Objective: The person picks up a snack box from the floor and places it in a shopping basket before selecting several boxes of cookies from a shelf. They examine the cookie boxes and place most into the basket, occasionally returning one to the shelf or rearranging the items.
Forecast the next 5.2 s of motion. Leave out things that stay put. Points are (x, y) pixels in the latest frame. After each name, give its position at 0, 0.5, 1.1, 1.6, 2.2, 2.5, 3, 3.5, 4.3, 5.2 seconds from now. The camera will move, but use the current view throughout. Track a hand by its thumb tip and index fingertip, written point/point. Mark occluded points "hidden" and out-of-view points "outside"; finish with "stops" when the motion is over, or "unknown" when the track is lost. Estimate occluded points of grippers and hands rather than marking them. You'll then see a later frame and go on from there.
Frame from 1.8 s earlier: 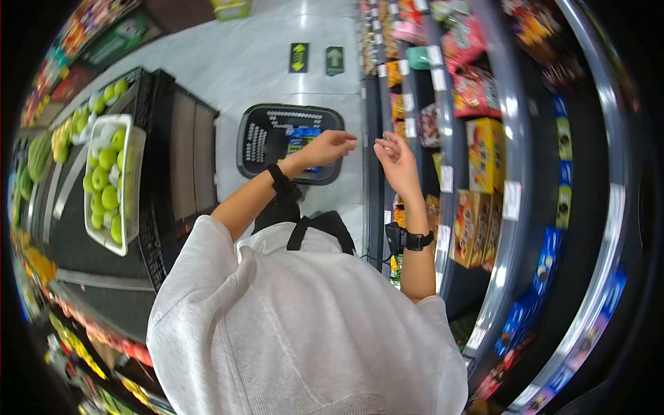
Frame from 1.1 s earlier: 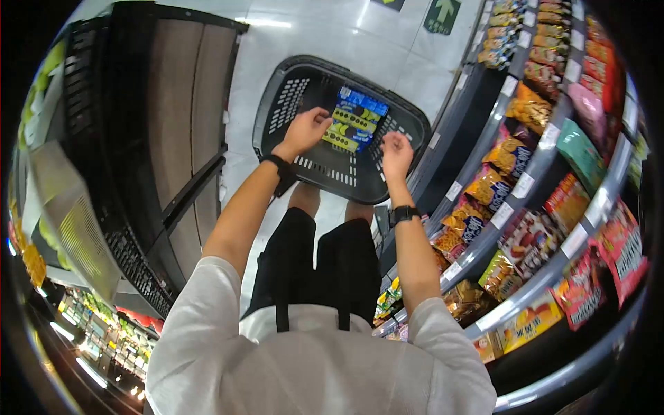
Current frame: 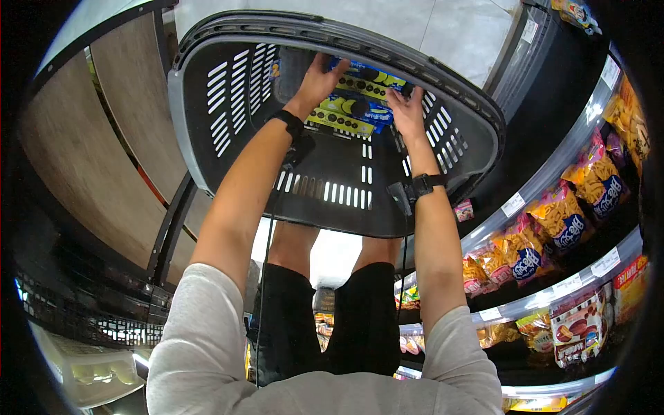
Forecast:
blue Oreo cookie box: (368, 68) (361, 76) (354, 137) (446, 407) outside outside outside outside outside outside
left hand: (350, 64)/(336, 53) (342, 66)/(317, 58) (300, 102)/(281, 105) outside outside outside outside outside outside (305, 188)/(283, 161)
right hand: (388, 88)/(407, 79) (386, 96)/(396, 93) (406, 148)/(408, 143) (498, 391)/(517, 375) outside outside outside outside outside (424, 220)/(428, 208)

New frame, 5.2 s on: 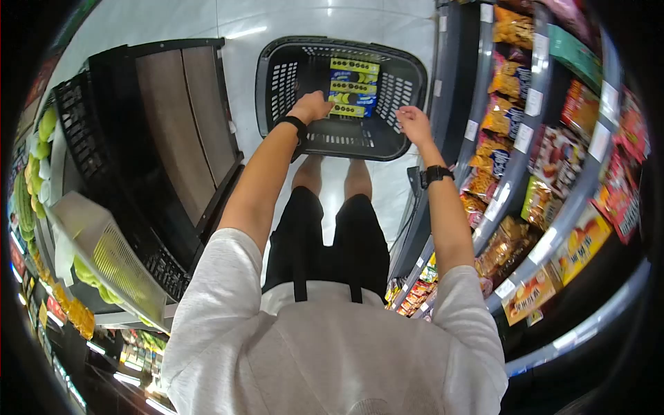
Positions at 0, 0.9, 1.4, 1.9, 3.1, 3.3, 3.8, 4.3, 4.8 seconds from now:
green and blue Oreo cookie box: (348, 110) (342, 107) (343, 111) (344, 108) (522, 391) (536, 402) (590, 364) (610, 314) (606, 309)
left hand: (334, 103)/(321, 100) (330, 103)/(323, 101) (328, 105)/(313, 103) (327, 100)/(321, 103) (528, 396)/(544, 389) (541, 405)/(556, 405) unknown
right hand: (395, 111)/(398, 111) (356, 116)/(364, 104) (346, 114)/(363, 108) (371, 106)/(376, 116) (492, 393)/(502, 387) (506, 400)/(519, 397) (566, 368)/(572, 367) (594, 325)/(597, 331) (601, 316)/(602, 317)

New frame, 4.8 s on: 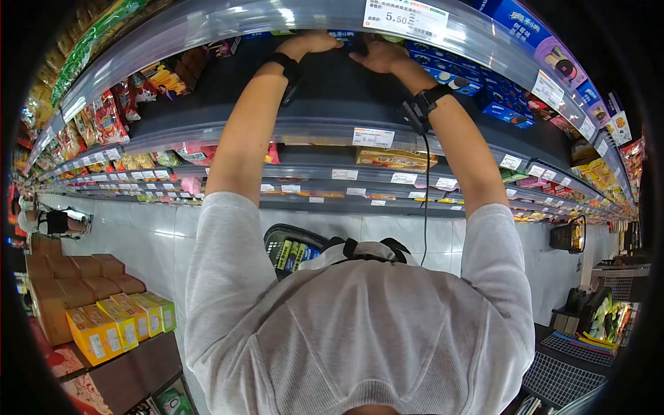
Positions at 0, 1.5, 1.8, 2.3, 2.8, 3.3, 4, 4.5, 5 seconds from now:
green and blue Oreo cookie box: (313, 268) (313, 268) (313, 268) (313, 268) (312, 260) (315, 261) (288, 270) (269, 267) (327, 227)
left hand: (343, 44)/(338, 31) (238, 285)/(239, 282) (253, 285)/(263, 287) (276, 274)/(282, 279) (297, 273)/(297, 279) (297, 271)/(300, 274) (274, 280)/(278, 288) (246, 285)/(246, 287) (302, 264)/(285, 250)
right hand: (351, 54)/(363, 32) (273, 274)/(269, 262) (276, 262)/(275, 253) (289, 253)/(288, 249) (310, 258)/(304, 250) (314, 258)/(305, 248) (271, 256)/(278, 255) (269, 246)/(278, 249) (372, 210)/(369, 221)

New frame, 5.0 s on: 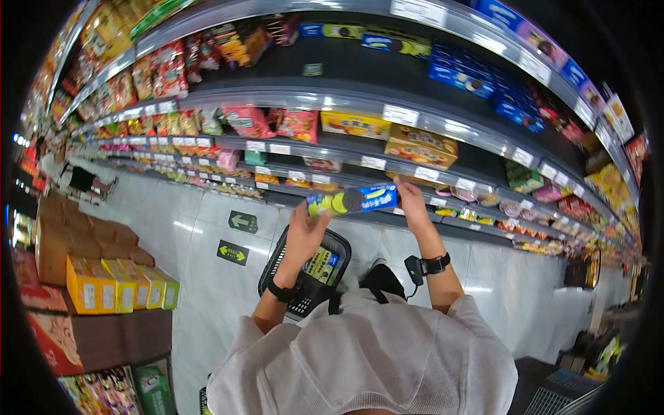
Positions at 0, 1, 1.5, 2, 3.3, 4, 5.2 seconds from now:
green and blue Oreo cookie box: (352, 199) (448, 108) (415, 62) (397, 49) (386, 55) (390, 53) (396, 51)
left hand: (326, 214)/(312, 203) (476, 145)/(459, 101) (397, 76)/(416, 48) (374, 58)/(391, 44) (368, 48)/(359, 38) (394, 42)/(382, 33) (287, 216)/(289, 221)
right hand: (396, 178)/(392, 190) (453, 159)/(465, 137) (442, 74)/(454, 63) (406, 75)/(410, 50) (406, 79)/(416, 61) (414, 74)/(419, 51) (360, 226)/(357, 215)

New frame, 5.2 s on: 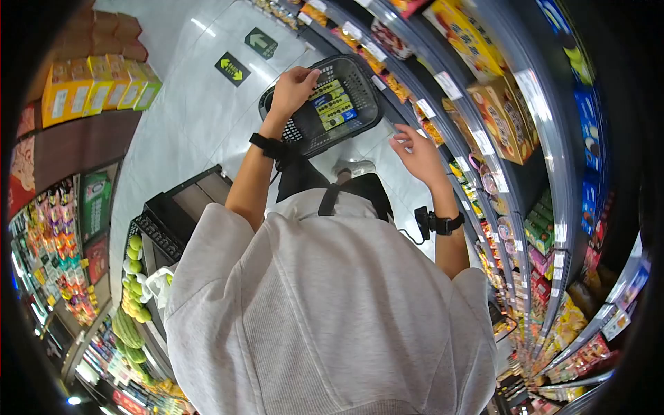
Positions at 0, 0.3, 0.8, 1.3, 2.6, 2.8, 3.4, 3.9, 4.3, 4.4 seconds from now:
left hand: (317, 73)/(314, 78) (278, 88)/(275, 93) (296, 106)/(291, 107) (314, 122)/(311, 128) (329, 123)/(322, 124) (330, 118)/(324, 119) (333, 123)/(329, 124) (334, 120)/(330, 121) (328, 107)/(329, 111) (323, 102)/(326, 106)
right hand: (393, 142)/(398, 128) (321, 105)/(325, 107) (340, 91)/(342, 94) (347, 105)/(352, 105) (346, 119)/(352, 115) (344, 117)/(351, 113) (344, 118)/(351, 113) (342, 118)/(349, 112) (339, 117)/(340, 112) (341, 116)/(340, 110)

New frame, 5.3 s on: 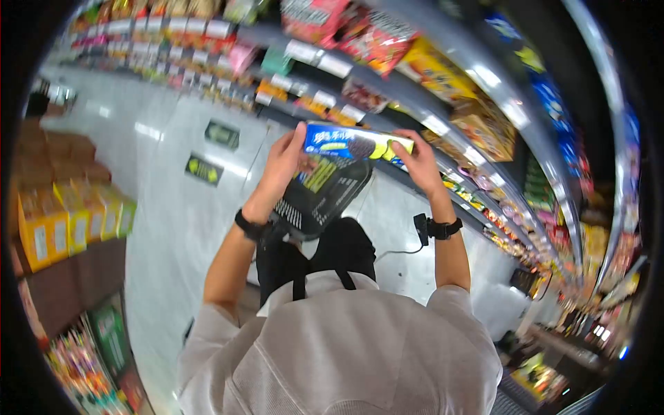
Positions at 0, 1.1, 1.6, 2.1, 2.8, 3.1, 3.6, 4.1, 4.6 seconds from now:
green and blue Oreo cookie box: (357, 144) (557, 134) (525, 65) (502, 40) (518, 50) stops
left hand: (300, 125)/(314, 138) (586, 143)/(567, 123) (551, 60)/(523, 35) (524, 29)/(502, 20) (542, 50)/(518, 21) (562, 124)/(557, 111) (511, 247)/(510, 230) (460, 261)/(451, 245) (356, 217)/(349, 200)
right hand: (392, 146)/(395, 136) (589, 193)/(591, 178) (555, 116)/(565, 104) (535, 82)/(539, 68) (541, 95)/(546, 78) (549, 114)/(546, 101) (520, 150)/(515, 141) (411, 144)/(409, 141) (306, 141)/(306, 139)

